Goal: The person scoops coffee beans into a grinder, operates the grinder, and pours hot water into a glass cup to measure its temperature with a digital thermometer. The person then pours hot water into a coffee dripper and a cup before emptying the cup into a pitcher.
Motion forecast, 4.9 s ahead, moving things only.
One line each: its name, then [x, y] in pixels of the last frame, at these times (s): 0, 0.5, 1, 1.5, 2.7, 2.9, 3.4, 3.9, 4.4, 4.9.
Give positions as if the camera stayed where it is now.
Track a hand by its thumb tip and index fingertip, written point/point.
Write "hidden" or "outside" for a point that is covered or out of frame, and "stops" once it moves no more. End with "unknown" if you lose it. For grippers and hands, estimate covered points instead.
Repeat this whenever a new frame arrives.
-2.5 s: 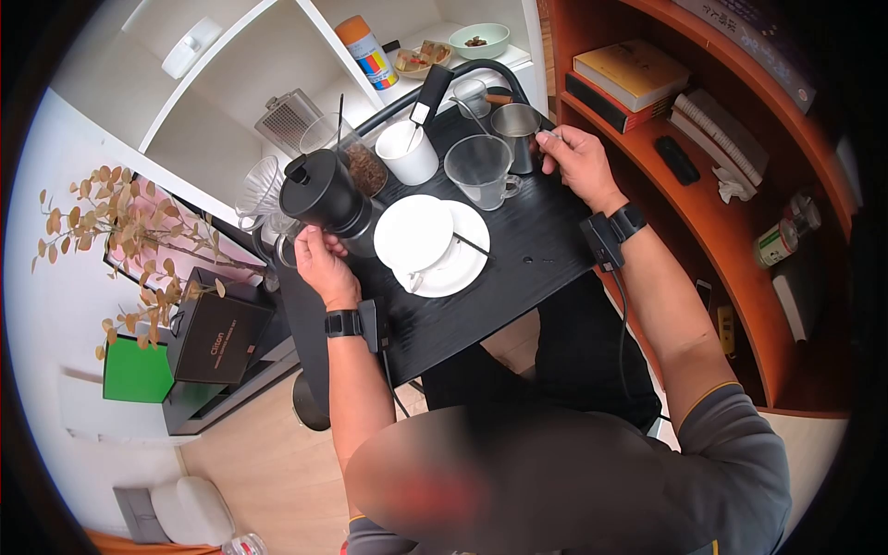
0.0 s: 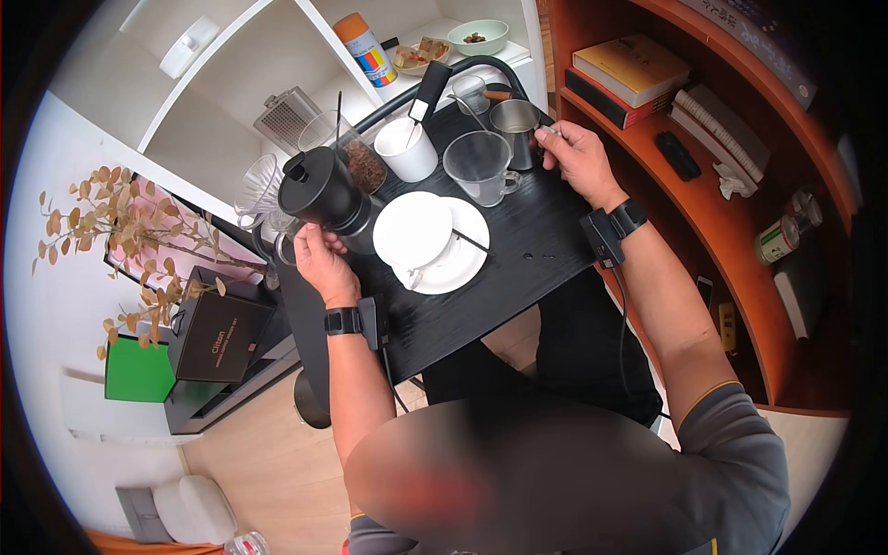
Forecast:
round black grinder lid: [308, 180] [308, 180] [308, 180] [308, 180] [320, 178] stops
small black grinder knob: [296, 168] [296, 168] [296, 168] [296, 168] [309, 160] [311, 156] [296, 167] [422, 178] [544, 201] hidden
left hand: [310, 223]/[319, 223] [309, 222]/[321, 223] [309, 223]/[320, 224] [309, 224]/[320, 224] [355, 217]/[309, 200] [358, 222]/[321, 206] [351, 226]/[323, 205] [357, 219]/[331, 208] stops
right hand: [539, 133]/[539, 147] [540, 134]/[540, 150] [541, 135]/[541, 149] [541, 135]/[540, 151] [410, 133]/[406, 109] [306, 184]/[294, 151] [277, 199]/[283, 183] [306, 51]/[319, 22] [535, 213]/[540, 196] [491, 187]/[489, 161]

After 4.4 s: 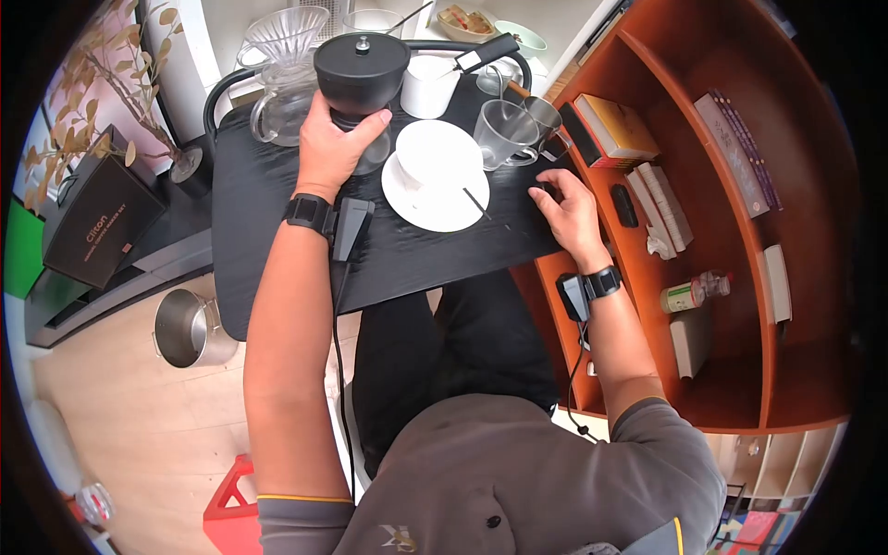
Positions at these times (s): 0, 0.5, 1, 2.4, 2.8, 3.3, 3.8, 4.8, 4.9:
black manual coffee grinder: [361, 99] [369, 95] [367, 97] [383, 92] [374, 98] [350, 101] [351, 98] [363, 124] [367, 120]
round black grinder lid: [362, 55] [368, 55] [353, 56] outside [565, 11] [583, 184] [569, 180] [560, 181] [560, 181]
long-handled black coffee scoop: [404, 22] [404, 22] [404, 22] [404, 22] [404, 22] [404, 22] [404, 22] [386, 32] [385, 21]
left hand: [387, 114]/[355, 90] [389, 115]/[353, 89] [387, 116]/[356, 90] [390, 117]/[353, 90] [393, 116]/[358, 94] [384, 116]/[366, 97] [394, 121]/[375, 87] [392, 145]/[363, 95] [393, 140]/[363, 92]
right hand: [534, 193]/[542, 182] [554, 151]/[563, 132] [349, 92]/[342, 23] outside [556, 46]/outside [568, 207]/[590, 167] [565, 208]/[583, 171] [411, 10]/[411, 8] [402, 1]/[398, 1]

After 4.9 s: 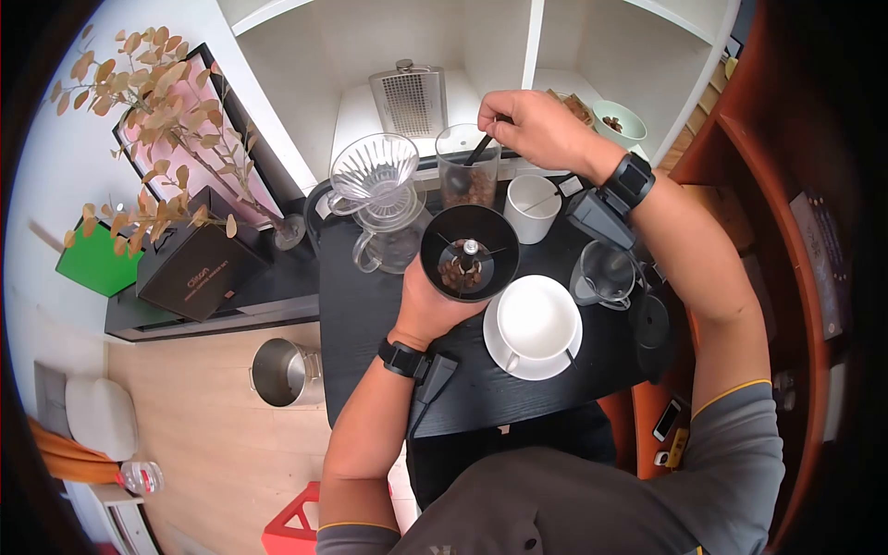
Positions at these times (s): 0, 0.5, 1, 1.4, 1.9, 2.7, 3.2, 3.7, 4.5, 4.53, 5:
black manual coffee grinder: [468, 262] [468, 254] [467, 255] [465, 254] [465, 255] [462, 252] [457, 250] [453, 249] [459, 251] [459, 251] [462, 260]
round black grinder lid: [651, 321] [651, 321] [651, 321] [651, 321] [651, 321] [651, 321] [651, 321] [656, 324] [668, 284] [655, 282] [452, 234]
long-handled black coffee scoop: [479, 148] [474, 150] [498, 130] [507, 133] [512, 128] [515, 132] [498, 153] stops
left hand: [491, 295]/[462, 238] [488, 292]/[466, 240] [488, 290]/[466, 245] [487, 289]/[466, 245] [486, 288]/[465, 244] [485, 288]/[469, 247] [485, 282]/[472, 250] [481, 278]/[461, 237] [485, 284]/[469, 245] stops
right hand: [495, 130]/[490, 126] [483, 135]/[475, 140] [533, 101]/[523, 107] [549, 111]/[536, 110] [583, 103]/[567, 103] [570, 136]/[559, 120] [655, 178]/[655, 144] [650, 353]/[670, 308] [655, 331]/[687, 247] [643, 332]/[676, 239] [456, 275]/[450, 185]

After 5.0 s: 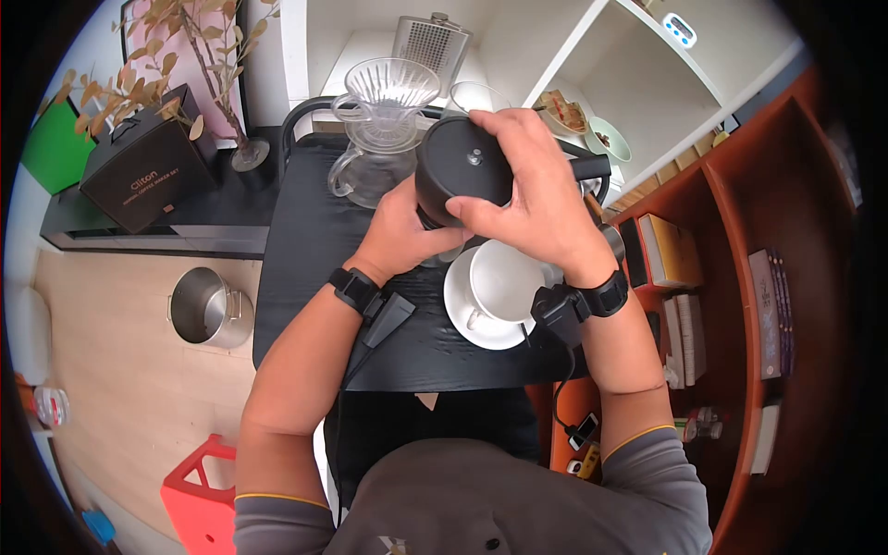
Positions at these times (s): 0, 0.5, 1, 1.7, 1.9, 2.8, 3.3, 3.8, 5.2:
round black grinder lid: [469, 162] [465, 167] [448, 158] [451, 162] [460, 163] [462, 165] [460, 162] [461, 165] [450, 182]
small black grinder knob: hidden hidden hidden [618, 311] [621, 255] [481, 149] [479, 141] [488, 147] hidden
left hand: [466, 233]/[456, 183] [465, 234]/[455, 183] [464, 229]/[460, 205] [466, 231]/[455, 196] [468, 233]/[458, 193] [469, 235]/[455, 177] [467, 235]/[454, 178] [467, 238]/[458, 180] [472, 257]/[467, 207]
right hand: [464, 203]/[485, 116] [461, 211]/[482, 130] [635, 303]/[642, 284] [612, 319]/[615, 302] [612, 269]/[616, 240] [482, 157]/[484, 139] [479, 153]/[482, 136] [483, 176]/[474, 136] [482, 223]/[493, 158]

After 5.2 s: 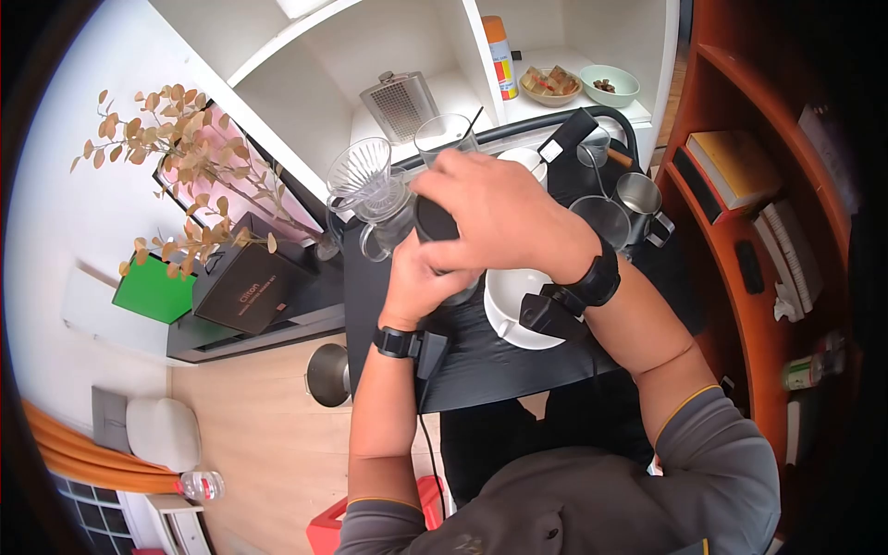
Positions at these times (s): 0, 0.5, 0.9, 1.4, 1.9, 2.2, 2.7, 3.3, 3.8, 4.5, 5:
black manual coffee grinder: [444, 243] [439, 262] [439, 265] [437, 255] [444, 251] [440, 264] [438, 274] [438, 269] [441, 277] [438, 269] [437, 286]
round black grinder lid: [438, 218] [437, 234] [438, 236] [439, 218] [446, 209] [443, 229] [439, 243] [441, 236] [441, 251] [439, 239] [436, 263]
left hand: [478, 274]/[461, 232] [473, 278]/[454, 227] [469, 280]/[455, 231] [464, 270]/[442, 220] [472, 275]/[445, 226] [469, 291]/[456, 238] [466, 294]/[458, 241] [468, 293]/[460, 242] [468, 300]/[462, 245] [467, 298]/[460, 250] [466, 307]/[459, 247]
right hand: [444, 250]/[429, 193] [454, 266]/[419, 198] [453, 271]/[412, 202] [456, 258]/[419, 182] [460, 245]/[445, 179] [454, 261]/[432, 197] [458, 273]/[424, 209] [458, 273]/[426, 203] [461, 283]/[418, 221] [452, 276]/[427, 210] [453, 290]/[414, 236]

